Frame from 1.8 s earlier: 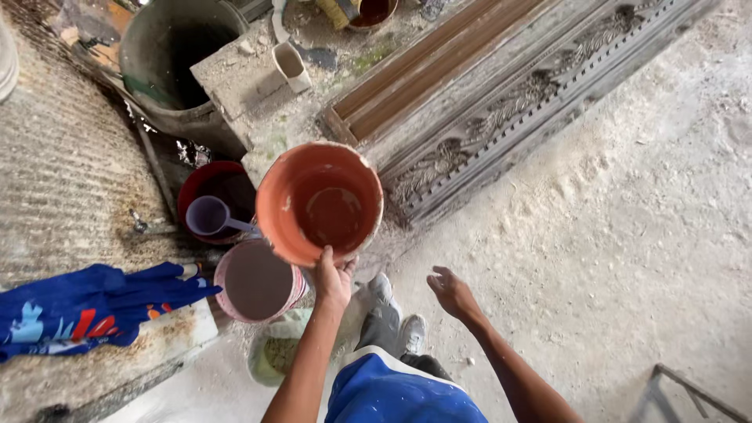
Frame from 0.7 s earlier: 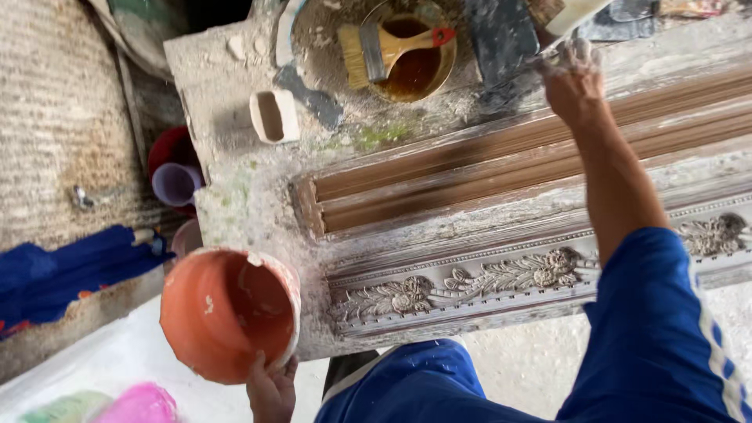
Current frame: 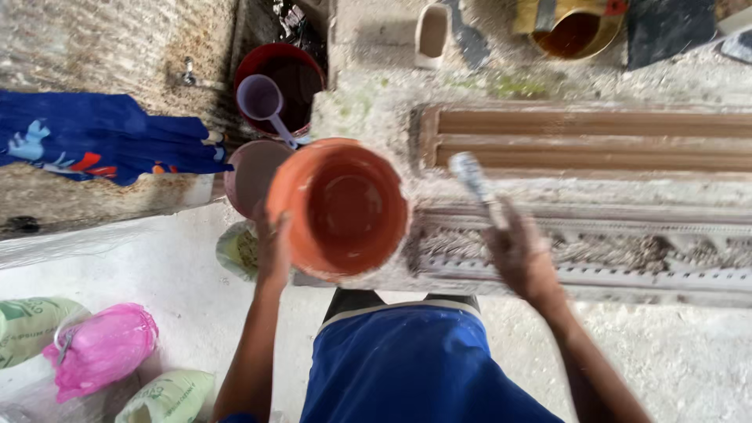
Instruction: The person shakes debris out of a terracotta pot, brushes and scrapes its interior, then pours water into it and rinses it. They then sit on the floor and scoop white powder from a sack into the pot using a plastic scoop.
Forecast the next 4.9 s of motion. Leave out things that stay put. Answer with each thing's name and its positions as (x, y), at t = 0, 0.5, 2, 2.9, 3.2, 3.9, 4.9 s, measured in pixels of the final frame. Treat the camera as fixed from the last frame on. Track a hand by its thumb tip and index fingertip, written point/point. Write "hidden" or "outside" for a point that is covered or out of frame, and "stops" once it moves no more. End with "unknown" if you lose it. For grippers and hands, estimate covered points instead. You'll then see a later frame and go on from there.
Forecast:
terracotta-colored pot: (338, 208) (383, 212) (388, 199) (381, 205) (382, 204) (389, 224) (399, 239)
plaster-stained metal scraper: (479, 188) (372, 201) (379, 188) (398, 240) (373, 206) (362, 220) (371, 216)
left hand: (285, 216)/(262, 204) (344, 263)/(327, 239) (339, 234)/(321, 204) (326, 217)/(308, 191) (333, 231)/(319, 209) (335, 241)/(318, 222) (337, 246)/(331, 230)
right hand: (489, 232)/(504, 201) (372, 226)/(370, 199) (366, 207)/(371, 201) (372, 226)/(378, 225) (374, 225)/(384, 225) (386, 244)/(382, 240) (411, 258)/(410, 255)

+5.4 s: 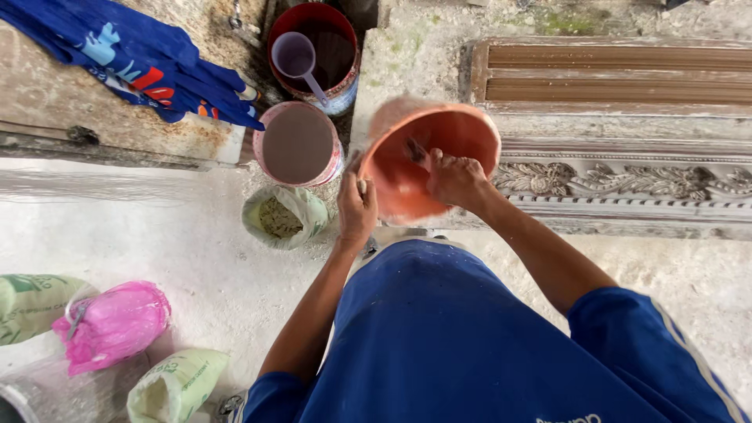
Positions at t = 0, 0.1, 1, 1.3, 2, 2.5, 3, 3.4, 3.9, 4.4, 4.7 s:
terracotta-colored pot: (428, 159) (406, 145) (388, 156) (389, 161) (379, 163) (350, 162) (300, 173) (348, 155) (381, 175) (372, 163) (374, 151)
plaster-stained metal scraper: (418, 154) (403, 145) (379, 212) (380, 209) (374, 217) (412, 171) (364, 188) (342, 157) (338, 130) (370, 111) (373, 128)
left hand: (368, 181)/(363, 167) (357, 184)/(347, 166) (367, 214)/(335, 181) (368, 218)/(332, 185) (348, 214)/(319, 182) (316, 212)/(294, 190) (303, 227)/(312, 218) (323, 208)/(322, 202) (328, 182)/(319, 157) (322, 181)/(310, 154) (332, 193)/(320, 177)
right hand: (435, 175)/(436, 160) (428, 169)/(429, 152) (375, 209)/(359, 191) (395, 226)/(387, 216) (392, 231)/(388, 207) (426, 196)/(421, 177) (387, 198)/(379, 172) (376, 180)/(367, 151) (372, 162)/(365, 136) (391, 153)/(395, 127) (392, 165)/(394, 140)

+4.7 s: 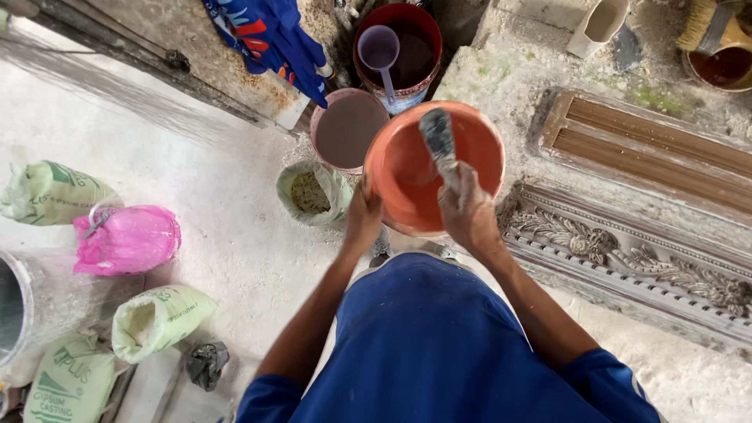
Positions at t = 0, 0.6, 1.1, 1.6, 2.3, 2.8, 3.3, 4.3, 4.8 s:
terracotta-colored pot: (432, 168) (425, 174) (429, 175) (429, 179) (412, 179) (421, 178) (434, 174) (411, 188) (419, 188)
plaster-stained metal scraper: (442, 147) (441, 177) (429, 185) (417, 193) (388, 217) (427, 197) (388, 189) (501, 156) (525, 176)
left hand: (380, 193)/(374, 175) (386, 197)/(374, 185) (401, 215)/(376, 187) (401, 210)/(376, 182) (389, 218)/(376, 206) (398, 212)/(376, 189) (389, 202)/(370, 160) (350, 182)/(357, 147) (364, 181)/(373, 145)
right hand: (447, 187)/(457, 164) (437, 215)/(442, 192) (398, 223)/(390, 205) (415, 218)/(414, 195) (394, 239)/(391, 227) (417, 207)/(412, 185) (391, 227)/(388, 202) (476, 198)/(486, 195) (468, 215)/(468, 202)

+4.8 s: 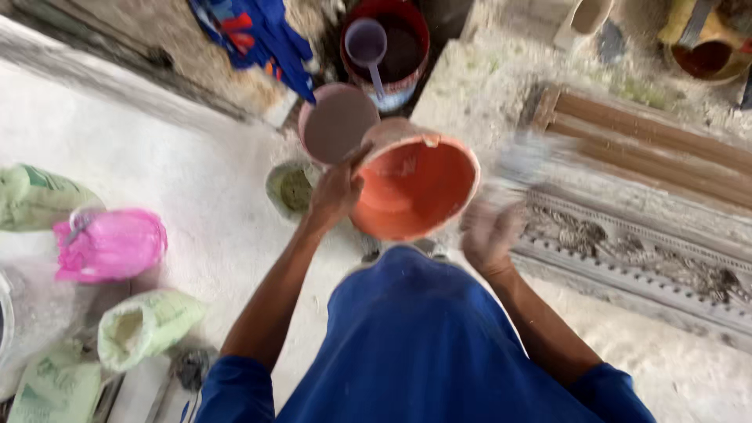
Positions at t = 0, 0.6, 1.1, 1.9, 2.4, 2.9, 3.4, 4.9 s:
terracotta-colored pot: (412, 182) (432, 174) (442, 194) (401, 183) (398, 171) (388, 179) (382, 168) (360, 162)
plaster-stained metal scraper: (517, 168) (391, 170) (424, 130) (438, 132) (467, 192) (452, 181) (442, 179) (427, 175)
left hand: (357, 176)/(366, 140) (376, 177)/(373, 159) (385, 186)/(381, 187) (387, 189)/(382, 158) (343, 193)/(338, 166) (331, 166)/(329, 155) (329, 144)/(323, 131) (324, 200)/(313, 187)
right hand: (461, 208)/(461, 195) (405, 180)/(409, 164) (425, 174)/(423, 158) (451, 169)/(447, 154) (453, 204)/(445, 212) (492, 205)/(478, 192) (472, 192)/(487, 197) (440, 205)/(444, 195)

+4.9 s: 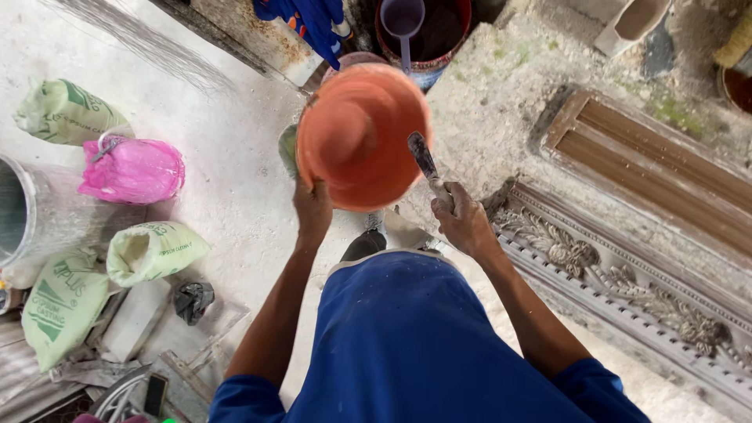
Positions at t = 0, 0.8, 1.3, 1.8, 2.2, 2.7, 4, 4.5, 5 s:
terracotta-colored pot: (363, 139) (166, 87) (255, 103) (210, 91) (110, 117) (138, 166) (401, 203) (408, 221) (411, 222)
plaster-stained metal scraper: (428, 166) (262, 115) (312, 169) (233, 113) (128, 157) (169, 212) (387, 250) (375, 206) (373, 207)
left hand: (319, 171)/(312, 155) (186, 148)/(190, 132) (228, 165)/(227, 145) (206, 162)/(203, 137) outside outside (340, 201)/(350, 199) (350, 203)/(358, 203) (355, 199)/(352, 207)
right hand: (434, 199)/(443, 189) (266, 156)/(272, 165) (327, 133)/(311, 139) (199, 111)/(232, 76) (104, 144)/(146, 116) (145, 188)/(172, 173) (369, 269)/(390, 265) (365, 227)/(379, 222) (365, 230)/(377, 226)

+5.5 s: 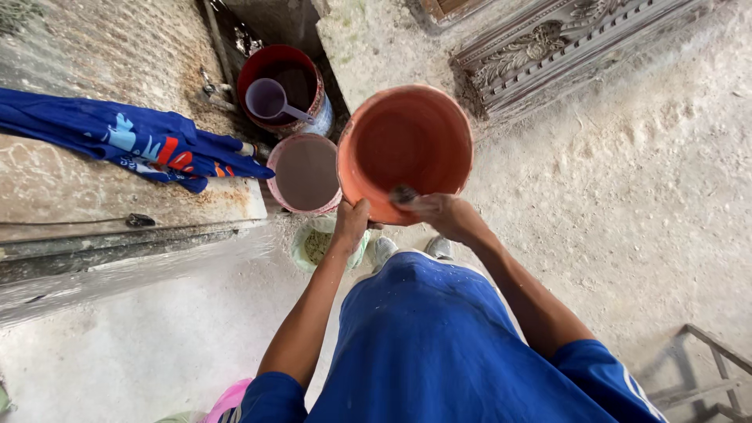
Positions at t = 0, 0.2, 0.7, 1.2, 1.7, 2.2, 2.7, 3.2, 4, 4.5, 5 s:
terracotta-colored pot: (404, 154) (408, 151) (415, 161) (411, 161) (393, 155) (393, 164) (386, 180) (318, 210) (228, 308) (230, 321) (260, 322)
plaster-stained metal scraper: (408, 199) (439, 173) (398, 206) (425, 169) (367, 186) (414, 195) (363, 207) (386, 161) (242, 223) (261, 243) (307, 256)
left hand: (366, 200)/(371, 190) (367, 196)/(369, 193) (378, 209)/(370, 199) (382, 202)/(377, 210) (358, 193)/(365, 204) (350, 199)/(362, 207) (342, 224)/(353, 237) (289, 259)/(304, 262) outside outside outside
right hand: (418, 205)/(420, 198) (449, 202)/(454, 185) (415, 222)/(416, 209) (417, 200)/(418, 183) (384, 205)/(388, 214) (421, 222)/(425, 209) (391, 225)/(392, 224) (371, 208)/(389, 187) (264, 287)/(260, 271) (272, 310)/(271, 289) (307, 322)/(308, 298)

